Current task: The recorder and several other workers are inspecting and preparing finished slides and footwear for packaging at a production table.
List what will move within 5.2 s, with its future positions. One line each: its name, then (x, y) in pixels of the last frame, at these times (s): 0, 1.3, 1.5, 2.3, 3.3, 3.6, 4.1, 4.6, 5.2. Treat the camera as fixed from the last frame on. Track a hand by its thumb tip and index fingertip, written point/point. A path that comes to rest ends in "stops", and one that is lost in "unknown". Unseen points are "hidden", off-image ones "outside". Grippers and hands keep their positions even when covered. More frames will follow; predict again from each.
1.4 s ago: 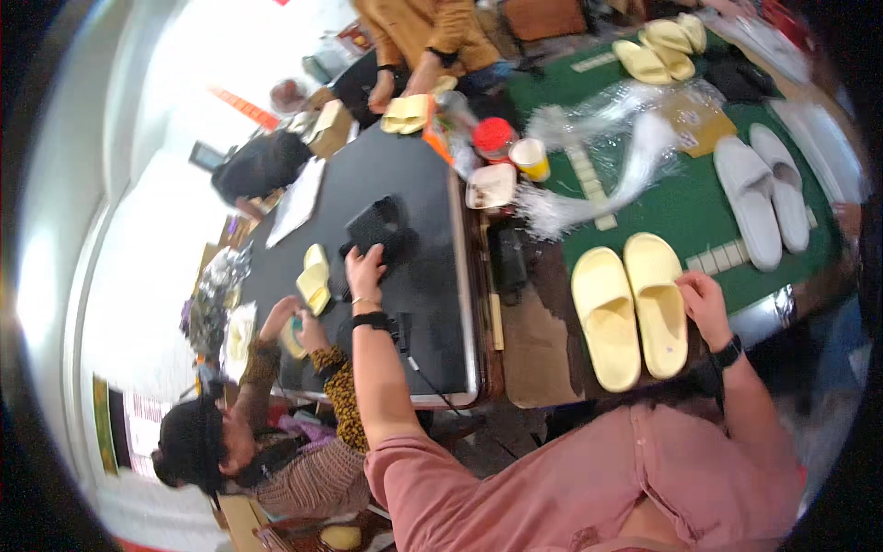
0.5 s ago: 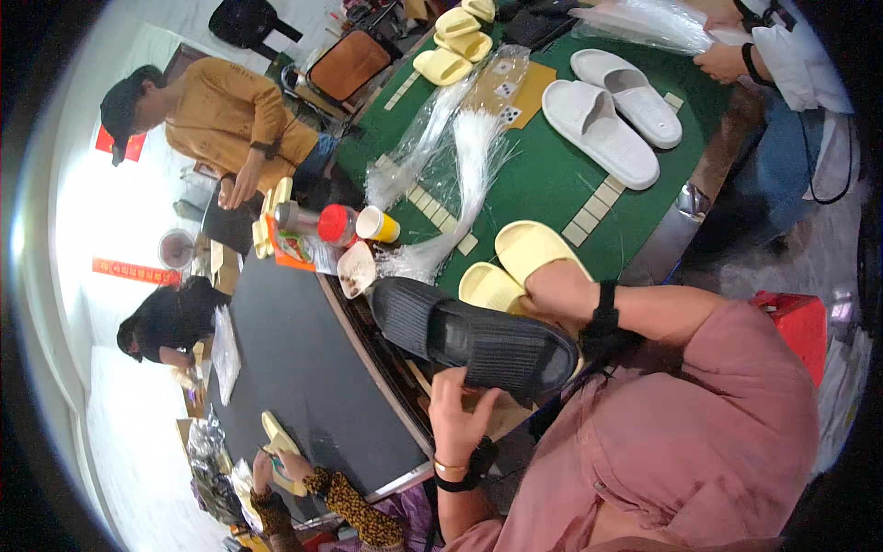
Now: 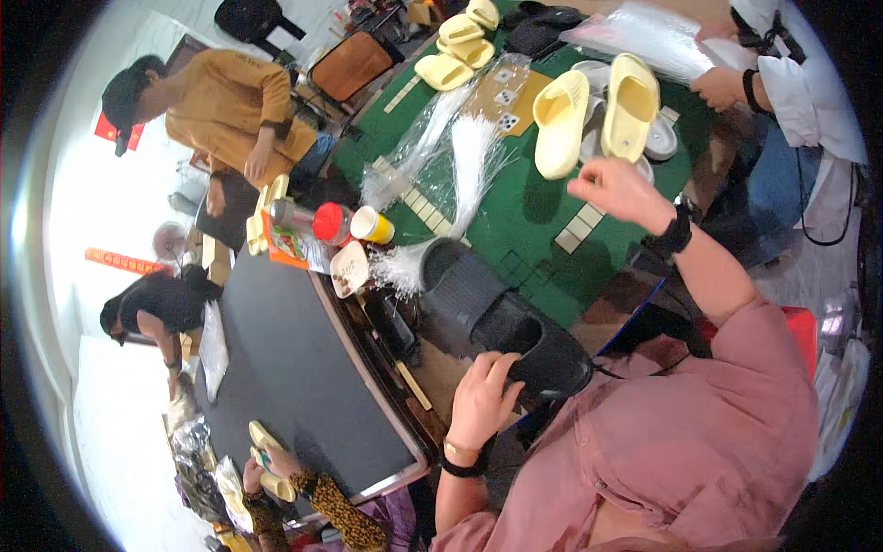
black slide with size sticker: (531, 345) (564, 350) (552, 366) (542, 383) (561, 270) stops
black slide: (466, 295) (517, 297) (525, 291) (511, 306) (493, 332) stops
left hand: (518, 384)/(513, 357) (510, 310)/(488, 293) (509, 309)/(488, 294) (491, 308)/(457, 292) (345, 299)/(335, 294) (347, 283)/(344, 286) (366, 264)/(369, 260) (451, 485)/(496, 474) (523, 357)/(518, 347)
right hand: (574, 187)/(589, 189) (552, 318)/(570, 316) (552, 332)/(576, 323) (566, 356)/(585, 334) (565, 297)/(548, 281) (580, 295)/(567, 286) (586, 263)/(576, 259) (595, 242)/(587, 237) (590, 240)/(582, 229)

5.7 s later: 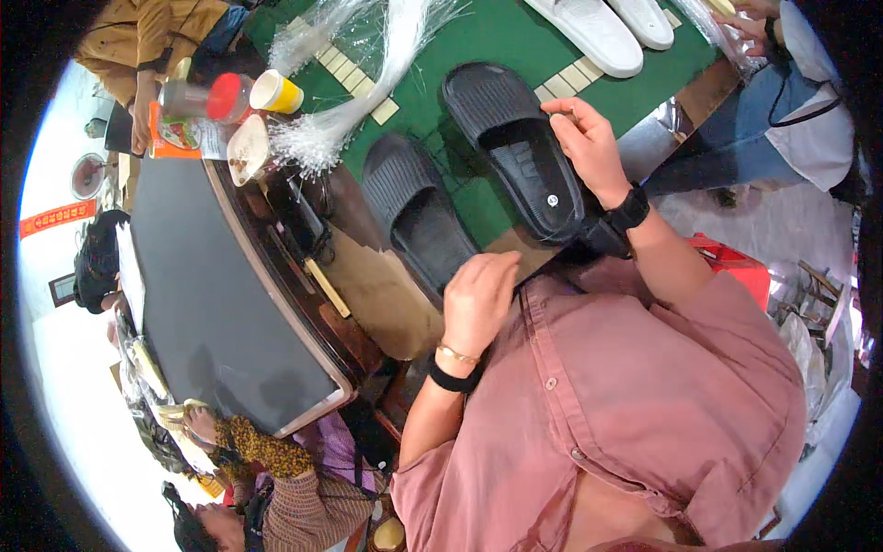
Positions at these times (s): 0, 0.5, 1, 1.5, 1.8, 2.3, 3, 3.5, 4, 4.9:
black slide with size sticker: (515, 152) (515, 152) (515, 152) (515, 152) (515, 152) (515, 152) (513, 151) (486, 172) (471, 191) (471, 191)
black slide: (419, 221) (419, 221) (419, 221) (419, 221) (419, 221) (419, 221) (419, 221) (434, 216) (419, 239) (419, 239)
left hand: (510, 269)/(512, 259) (327, 271)/(318, 259) (239, 189)/(236, 188) (243, 174)/(240, 182) (247, 156)/(259, 151) outside (415, 275)/(383, 249) (435, 255)/(391, 232) (521, 236)/(504, 212) (345, 284)/(366, 267)
right hand: (554, 119)/(544, 112) (557, 118)/(546, 107) (562, 124)/(554, 114) (565, 127)/(557, 116) (559, 125)/(553, 109) (544, 126)/(539, 105) (543, 122)/(537, 101) (514, 147)/(506, 120) (495, 131)/(475, 140) (518, 240)/(499, 232)

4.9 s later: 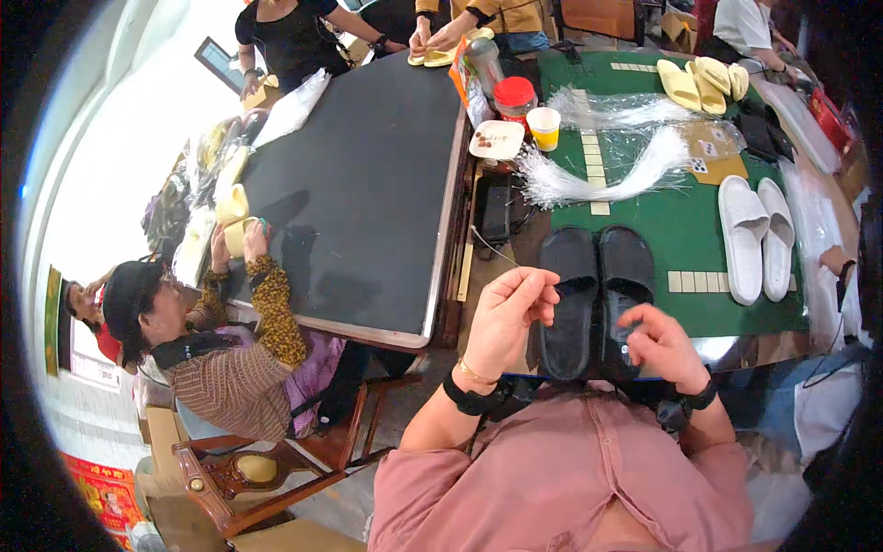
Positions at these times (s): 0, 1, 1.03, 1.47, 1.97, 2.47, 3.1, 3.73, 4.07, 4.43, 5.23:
black slide with size sticker: (626, 294) (626, 294) (626, 294) (626, 294) (626, 294) (626, 294) (625, 299) (619, 322) stops
black slide: (567, 301) (567, 301) (567, 301) (567, 301) (567, 301) (567, 301) (567, 293) (564, 320) stops
thin clear plastic tie: (508, 259) (573, 346) (575, 358) (576, 388) (593, 336) (596, 338) (599, 307) (590, 306) (590, 289) (594, 279) (591, 265)
left hand: (538, 275)/(555, 279) (515, 297)/(531, 308) (524, 303)/(539, 315) (557, 356)/(540, 378) (567, 303)/(549, 327) (575, 348)/(573, 337) (576, 320)/(575, 313) (535, 292)/(528, 281) (534, 261)/(525, 261) (549, 251)/(546, 249) (582, 269)/(582, 264)
right hand: (627, 341)/(619, 330) (641, 349)/(637, 346) (645, 348)/(641, 342) (621, 357)/(622, 352) (630, 330)/(628, 301) (624, 328)/(623, 308) (643, 306)/(652, 275) (648, 311)/(654, 299) (647, 262)/(654, 272) (646, 252)/(651, 255) (602, 269)/(604, 266)

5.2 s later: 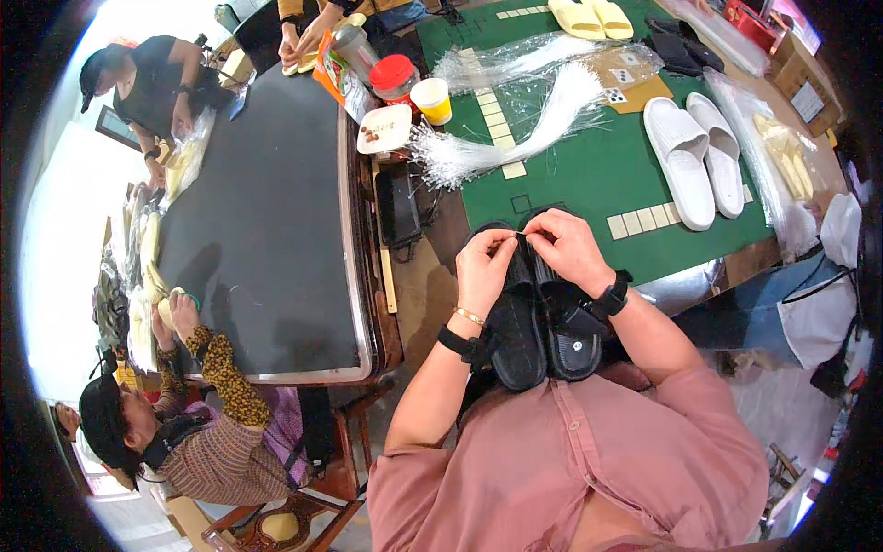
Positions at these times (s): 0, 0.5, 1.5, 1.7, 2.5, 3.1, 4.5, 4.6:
black slide with size sticker: (563, 295) (563, 295) (563, 295) (563, 295) (563, 295) (567, 280) (687, 205) (687, 205)
black slide: (509, 306) (509, 306) (509, 306) (509, 306) (509, 306) (518, 306) (631, 212) (631, 212)
left hand: (511, 241)/(509, 236) (507, 240)/(507, 236) (517, 246)/(513, 243) (517, 247)/(513, 244) (514, 244)/(512, 242) (498, 241)/(490, 225) (519, 327)/(526, 324) (520, 328)/(527, 323)
right hand: (532, 237)/(533, 233) (531, 238)/(532, 235) (532, 239)/(532, 237) (531, 240)/(532, 238) (536, 231)/(531, 222) (529, 308)/(553, 302) (676, 523)/(612, 532) (655, 512)/(595, 523)

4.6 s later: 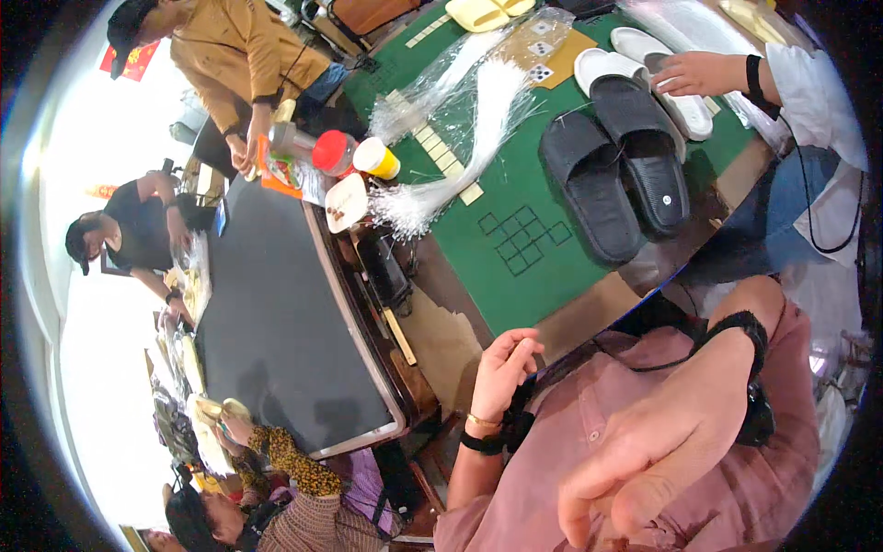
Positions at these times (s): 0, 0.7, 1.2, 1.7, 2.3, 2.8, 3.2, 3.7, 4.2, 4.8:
black slide with size sticker: (644, 152) (644, 152) (644, 152) (644, 152) (651, 156) (605, 225) (561, 239) (501, 284) stops
black slide: (592, 186) (592, 186) (592, 186) (592, 186) (596, 183) (563, 271) (521, 288) stops
left hand: (527, 341)/(535, 333) (529, 332)/(534, 325) (507, 332)/(512, 322) (509, 308)/(508, 293) (493, 307)/(490, 291) (498, 308)/(494, 292) (490, 306)/(475, 304) (492, 299)/(479, 299) stops
right hand: (618, 534)/(581, 536) (757, 167)/(721, 177) (612, 208)/(600, 207) (575, 243)/(572, 239) (619, 170)/(644, 156) (582, 243)/(607, 239) (534, 268)/(564, 261) (581, 302)/(554, 262) (588, 482)/(522, 460) (595, 431)/(553, 398)

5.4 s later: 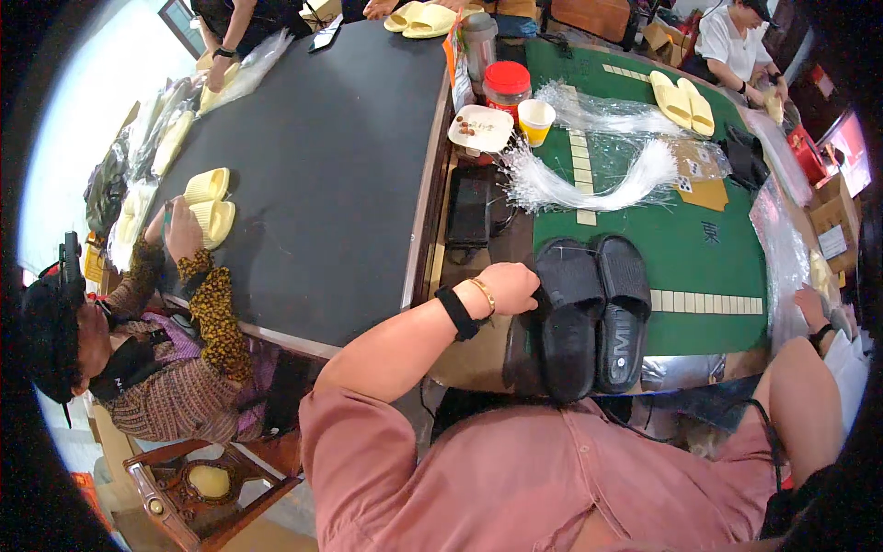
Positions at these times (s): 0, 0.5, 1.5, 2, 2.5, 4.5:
right hand: (675, 457)/(674, 424) (681, 487)/(688, 455) (693, 403)/(696, 393) (597, 328)/(603, 341) stops

